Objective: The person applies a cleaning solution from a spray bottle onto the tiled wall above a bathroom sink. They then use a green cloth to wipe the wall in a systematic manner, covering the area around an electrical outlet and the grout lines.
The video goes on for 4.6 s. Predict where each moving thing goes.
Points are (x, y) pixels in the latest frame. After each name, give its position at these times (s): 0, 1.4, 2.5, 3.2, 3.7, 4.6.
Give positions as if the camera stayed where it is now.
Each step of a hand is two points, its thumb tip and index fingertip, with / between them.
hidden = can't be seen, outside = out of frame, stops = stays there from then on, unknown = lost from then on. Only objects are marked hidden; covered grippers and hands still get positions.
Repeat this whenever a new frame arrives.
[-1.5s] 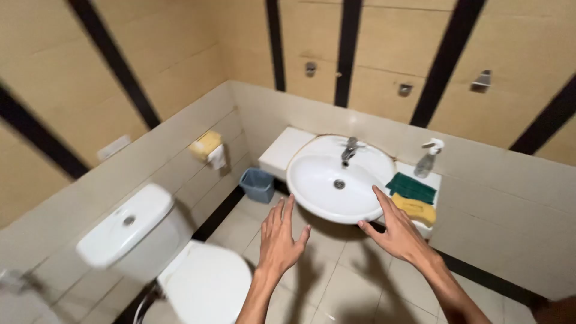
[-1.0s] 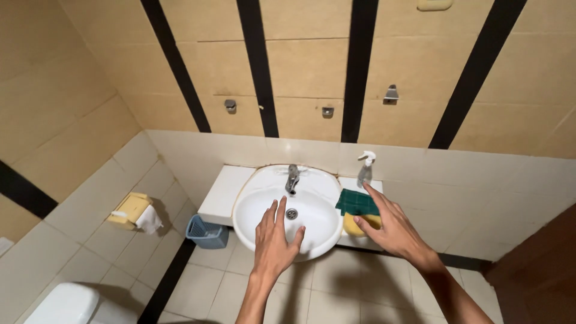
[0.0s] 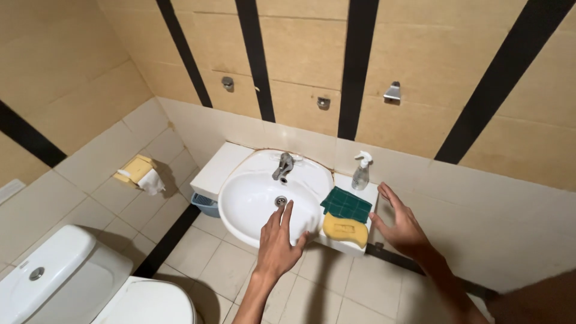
clear spray bottle with white trigger: (362, 173) (362, 173) (369, 172) (358, 157) (333, 167) (285, 169)
left hand: (305, 235)/(288, 201) (324, 188)/(319, 167) (372, 187)/(359, 167) (363, 161)/(354, 151) (338, 168)/(328, 157) (299, 177)/(278, 157)
right hand: (372, 216)/(384, 184) (364, 182)/(377, 167) (373, 163)/(373, 162) (359, 139)/(358, 143) (326, 153)/(327, 153) (281, 156)/(277, 156)

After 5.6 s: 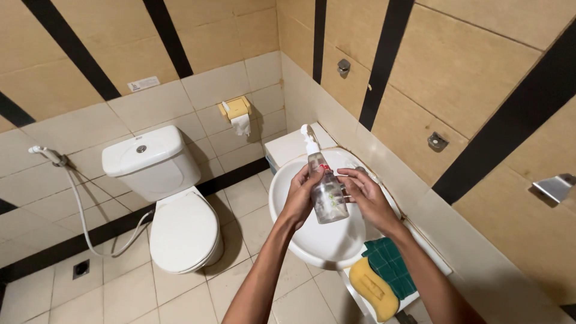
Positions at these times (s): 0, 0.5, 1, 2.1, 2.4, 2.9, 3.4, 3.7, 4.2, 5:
clear spray bottle with white trigger: (324, 182) (345, 194) (409, 212) outside outside outside outside outside outside outside
left hand: (321, 169)/(327, 168) (355, 194)/(346, 170) (414, 222)/(415, 190) outside outside outside outside outside outside outside
right hand: (348, 182)/(338, 174) (353, 177)/(354, 154) (409, 188)/(419, 166) outside outside outside outside outside outside outside

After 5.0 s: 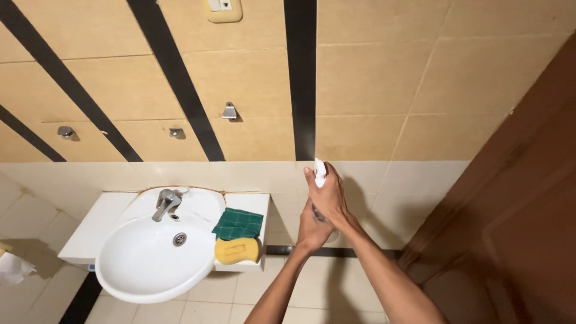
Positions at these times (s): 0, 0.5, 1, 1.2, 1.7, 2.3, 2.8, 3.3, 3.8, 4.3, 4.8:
clear spray bottle with white trigger: (320, 202) (344, 210) (383, 208) (403, 197) (429, 186) (358, 201) (329, 216) (354, 213) (373, 212) (393, 215) (377, 222)
left hand: (340, 216)/(326, 193) (361, 228)/(350, 204) (401, 228)/(391, 204) (419, 218)/(409, 195) (445, 204)/(430, 179) (377, 213)/(362, 199) (348, 223)/(334, 210) (372, 225)/(360, 210) (390, 226)/(376, 207) (408, 234)/(396, 213) (390, 241)/(378, 222)
right hand: (306, 169)/(315, 171) (333, 179)/(343, 174) (374, 177)/(383, 178) (395, 167)/(405, 164) (419, 155)/(428, 168) (347, 179)/(352, 172) (312, 189)/(322, 194) (341, 185)/(350, 187) (361, 183)/(370, 189) (386, 185)/(392, 189) (366, 199)/(375, 191)

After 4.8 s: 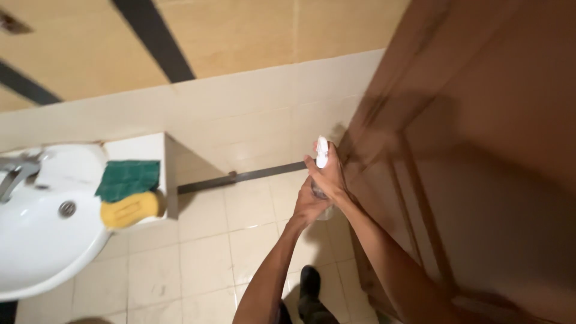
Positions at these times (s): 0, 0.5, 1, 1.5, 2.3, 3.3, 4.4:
clear spray bottle with white trigger: (320, 180) (264, 197) (273, 199) (305, 193) (345, 194) (291, 206) (271, 182)
left hand: (335, 199)/(322, 175) (285, 210)/(270, 194) (291, 212)/(282, 196) (323, 209)/(307, 187) (361, 214)/(349, 190) (308, 215)/(295, 203) (297, 197)/(282, 178)
right hand: (306, 156)/(317, 144) (243, 170)/(253, 168) (251, 172)/(261, 171) (288, 164)/(299, 172) (336, 163)/(340, 166) (273, 181)/(281, 182) (247, 155)/(253, 140)

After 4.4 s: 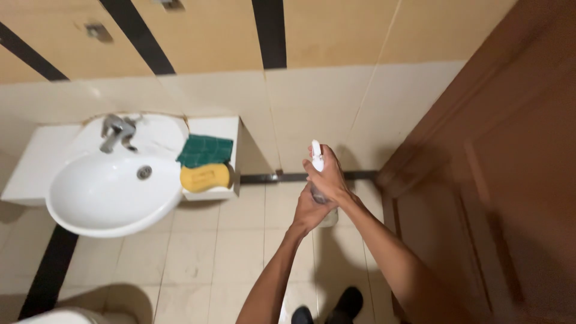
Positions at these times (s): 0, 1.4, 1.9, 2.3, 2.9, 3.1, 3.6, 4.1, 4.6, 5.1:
clear spray bottle with white trigger: (320, 185) (530, 168) outside outside (553, 107) (487, 100) (409, 99) (376, 127) (331, 134) (248, 147)
left hand: (340, 201)/(327, 184) (557, 215)/(512, 136) outside outside outside/(545, 88) (518, 139)/(477, 93) (435, 130)/(402, 84) (392, 150)/(369, 118) (347, 152)/(328, 128) (261, 162)/(241, 145)
right hand: (305, 160)/(310, 149) outside outside outside outside (497, 31)/(519, 17) (402, 37)/(408, 54) (373, 82)/(380, 80) (317, 106)/(329, 89) (240, 148)/(248, 137)

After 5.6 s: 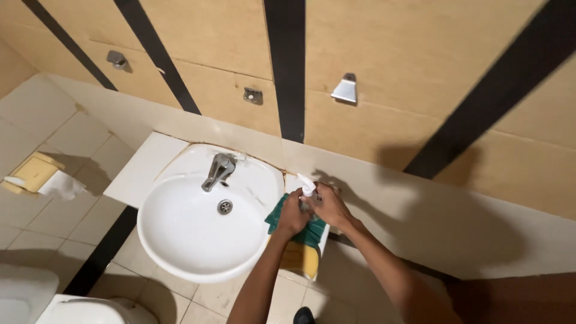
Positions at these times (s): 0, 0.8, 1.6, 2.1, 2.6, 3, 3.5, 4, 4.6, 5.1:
clear spray bottle with white trigger: (308, 198) (291, 164) (288, 165) (290, 165) (297, 172) (304, 178) (308, 183) (299, 174) stops
green checked cloth: (299, 225) (299, 225) (299, 225) (299, 225) (299, 225) (299, 225) (299, 225) (292, 219) (281, 217) (307, 203)
left hand: (310, 211)/(306, 191) (304, 191)/(304, 177) (304, 192)/(297, 177) (306, 192)/(298, 177) (311, 198)/(301, 182) (314, 203)/(303, 186) (314, 207)/(301, 191) (293, 218)/(284, 204) (282, 223)/(265, 200) (290, 191)/(292, 190)
right hand: (303, 198)/(306, 190) (303, 182)/(304, 177) (301, 184)/(301, 175) (304, 186)/(301, 169) (308, 192)/(307, 183) (309, 193)/(308, 188) (308, 199)/(307, 185) (311, 212)/(318, 199) (301, 216)/(300, 208) (324, 182)/(324, 177)

